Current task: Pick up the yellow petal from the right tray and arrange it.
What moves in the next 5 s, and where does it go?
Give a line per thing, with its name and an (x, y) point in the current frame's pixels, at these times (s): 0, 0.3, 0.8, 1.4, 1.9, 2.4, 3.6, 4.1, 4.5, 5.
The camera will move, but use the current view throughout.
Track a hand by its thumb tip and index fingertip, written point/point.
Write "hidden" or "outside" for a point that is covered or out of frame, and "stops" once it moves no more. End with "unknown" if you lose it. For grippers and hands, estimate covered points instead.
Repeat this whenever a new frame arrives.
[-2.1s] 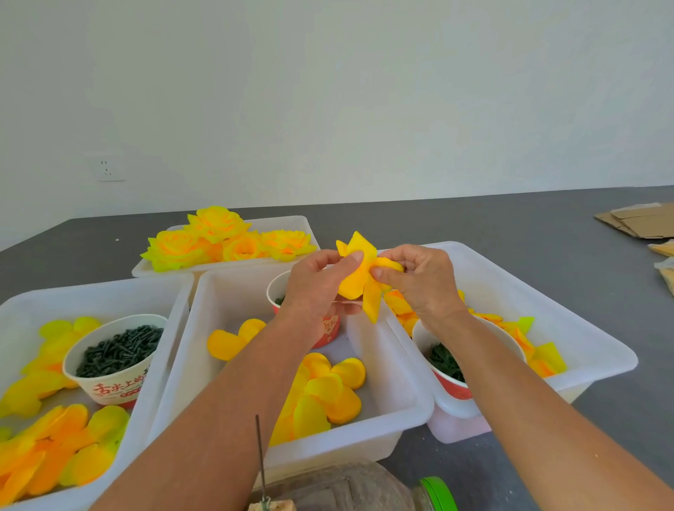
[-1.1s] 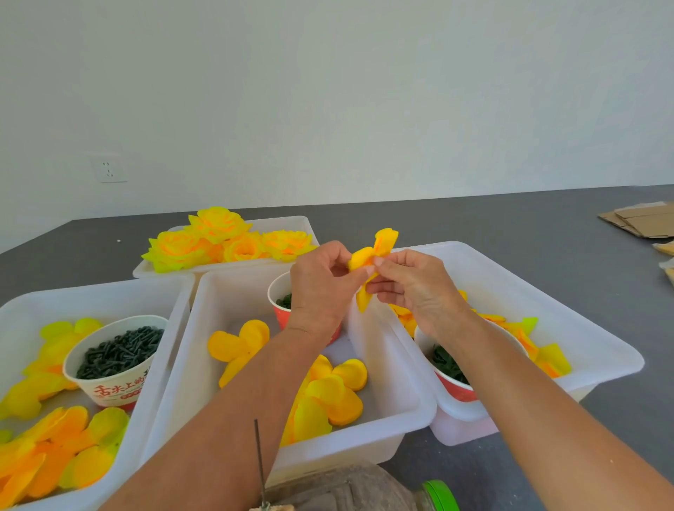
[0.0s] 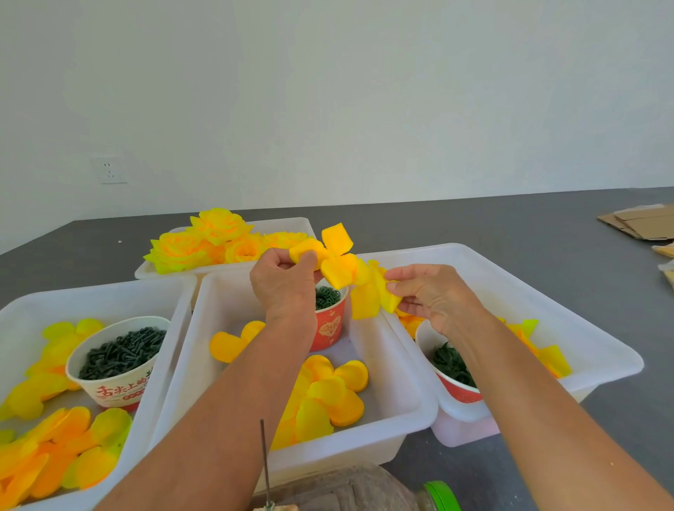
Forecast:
orange-yellow pointed fabric petal: (331, 255) (352, 257) (338, 260) (328, 260) (336, 264) (345, 269) (342, 276) (348, 271) (353, 270) (342, 269)
yellow-green pointed fabric petal: (373, 288) (397, 277) (382, 285) (399, 276) (408, 268) (418, 257) (403, 272) hidden hidden hidden
yellow-green pointed fabric petal: hidden hidden hidden hidden hidden hidden (341, 233) (383, 260) (386, 268) (407, 259)
left hand: (314, 254)/(305, 259) (328, 250)/(319, 259) (324, 250)/(306, 258) (314, 252)/(300, 257) (322, 255)/(301, 241) (320, 266)/(329, 230) (330, 246)/(331, 262) (350, 261)/(342, 262) (354, 265)/(345, 266) (337, 268)/(302, 223)
right hand: (385, 289)/(384, 276) (413, 272)/(405, 263) (386, 279)/(396, 266) (413, 270)/(418, 261) (421, 255)/(420, 258) (438, 251)/(430, 252) (427, 256)/(429, 242) (415, 294)/(411, 286) (378, 251)/(373, 267) (405, 257)/(420, 283)

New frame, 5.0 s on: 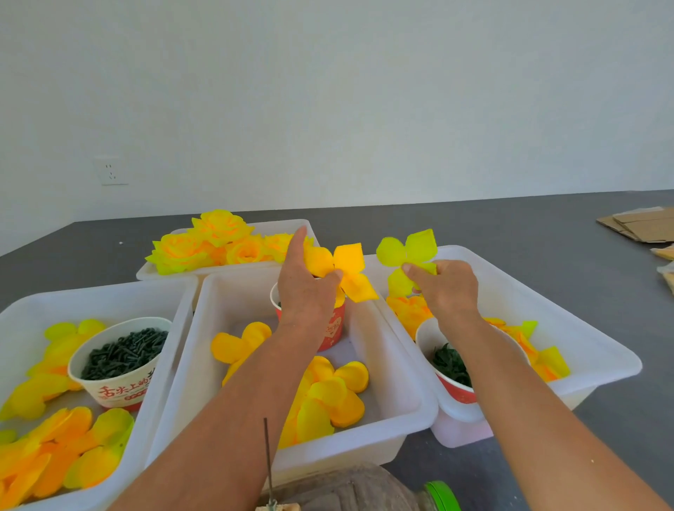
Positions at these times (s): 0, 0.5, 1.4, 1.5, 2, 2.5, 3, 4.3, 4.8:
orange-yellow pointed fabric petal: (342, 271) (353, 268) (373, 262) (374, 263) (357, 273) (333, 265) (331, 257) (356, 272) (438, 262)
yellow-green pointed fabric petal: hidden hidden hidden hidden (378, 260) (380, 257) (400, 256) hidden hidden
left hand: (337, 270)/(303, 225) (344, 261)/(334, 280) (387, 281)/(380, 271) (383, 277)/(384, 270) (365, 256)/(373, 264) (324, 260)/(328, 267) (320, 249)/(321, 255) (352, 259)/(353, 261) (332, 254)/(343, 264)
right hand: (405, 258)/(420, 285) (363, 264)/(372, 277) (362, 273)/(374, 287) (360, 271)/(376, 284) (365, 272)/(371, 281) (383, 263)/(394, 260) (410, 255)/(414, 264) (368, 273)/(371, 269) (447, 272)/(442, 271)

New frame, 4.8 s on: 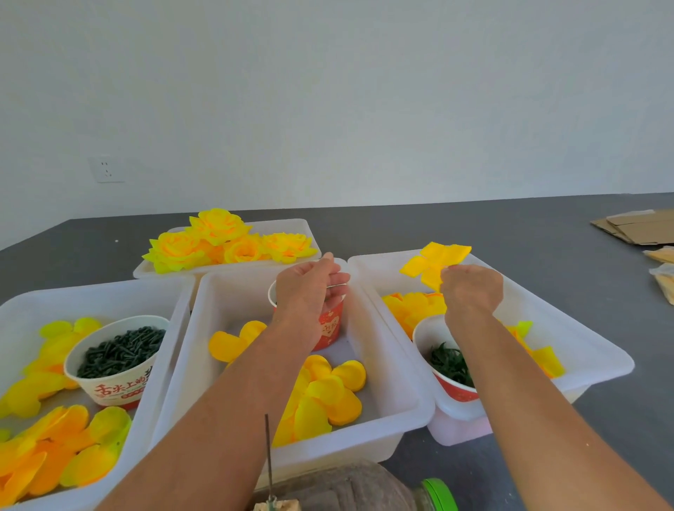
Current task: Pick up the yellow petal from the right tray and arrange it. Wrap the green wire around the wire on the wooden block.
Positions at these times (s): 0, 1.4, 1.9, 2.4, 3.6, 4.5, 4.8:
orange-yellow pointed fabric petal: (435, 262) (435, 304) stops
small green plastic stem piece: hidden hidden hidden hidden hidden (297, 347) (302, 376)
left hand: (330, 254)/(341, 264) (126, 352)/(125, 341) (126, 324)/(120, 333) (112, 333)/(113, 339) (132, 322)/(140, 295) (240, 425)/(215, 386) (283, 445)/(265, 440)
right hand: (444, 273)/(439, 271) (277, 306)/(264, 304) (279, 305)/(270, 305) (279, 313)/(269, 314) (285, 292)/(274, 290) (299, 338)/(283, 350) (307, 396)/(281, 376)

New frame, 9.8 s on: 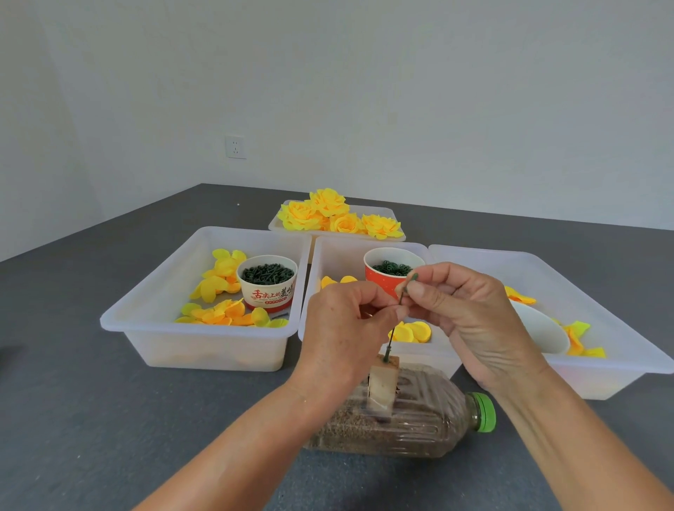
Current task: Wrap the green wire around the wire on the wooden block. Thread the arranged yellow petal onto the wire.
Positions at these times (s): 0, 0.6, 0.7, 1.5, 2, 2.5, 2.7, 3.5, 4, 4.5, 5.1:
small green plastic stem piece: (408, 283) (402, 287) (403, 288) (402, 285) (400, 285) (392, 329) (390, 342) (389, 348) (388, 347) (390, 345) (390, 341)
yellow-green rounded fabric petal: (263, 318) (263, 318) (263, 318) (263, 318) (263, 318) (263, 318) (263, 318) (263, 318) (265, 321) (275, 293) (323, 235)
left hand: (409, 304)/(408, 313) (409, 303)/(410, 313) (410, 304)/(411, 314) (409, 303)/(413, 315) (408, 301)/(409, 312) (380, 295)/(389, 297) (399, 320)/(398, 319) (260, 296)/(257, 298) (260, 313)/(254, 297) (263, 276)/(264, 275) (301, 217)/(300, 217)
right hand: (410, 292)/(404, 284) (403, 293)/(399, 284) (403, 293)/(399, 284) (402, 287)/(395, 280) (395, 295)/(396, 282) (384, 330)/(386, 317) (381, 344)/(382, 336) (381, 349)/(386, 346) (388, 353)/(382, 341) (382, 350)/(387, 346) (432, 277)/(414, 267)

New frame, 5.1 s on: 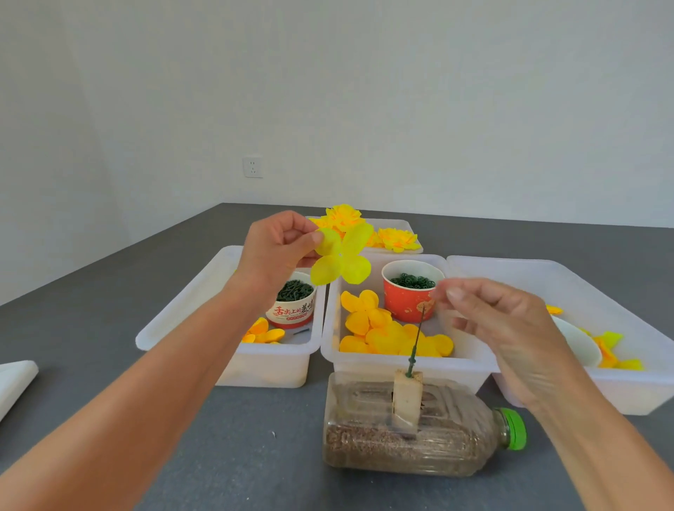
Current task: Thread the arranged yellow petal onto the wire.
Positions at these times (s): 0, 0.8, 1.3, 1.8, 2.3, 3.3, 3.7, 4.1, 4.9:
yellow-green rounded fabric petal: (342, 254) (433, 274) (430, 292) (423, 300) (423, 309) (425, 321) (425, 323) (427, 320) (422, 341)
left hand: (320, 237)/(319, 236) (407, 279)/(406, 261) (411, 286)/(418, 270) (412, 291)/(420, 285) (411, 303)/(420, 295) (412, 312)/(418, 307) (409, 313)/(414, 304) (410, 314)/(414, 296) (405, 330)/(413, 321)
right hand: (452, 293)/(433, 283) (451, 267)/(441, 263) (426, 295)/(425, 286) (424, 301)/(414, 296) (427, 316)/(415, 304) (425, 312)/(421, 297) (439, 313)/(429, 304) (428, 314)/(426, 300) (430, 326)/(423, 323)

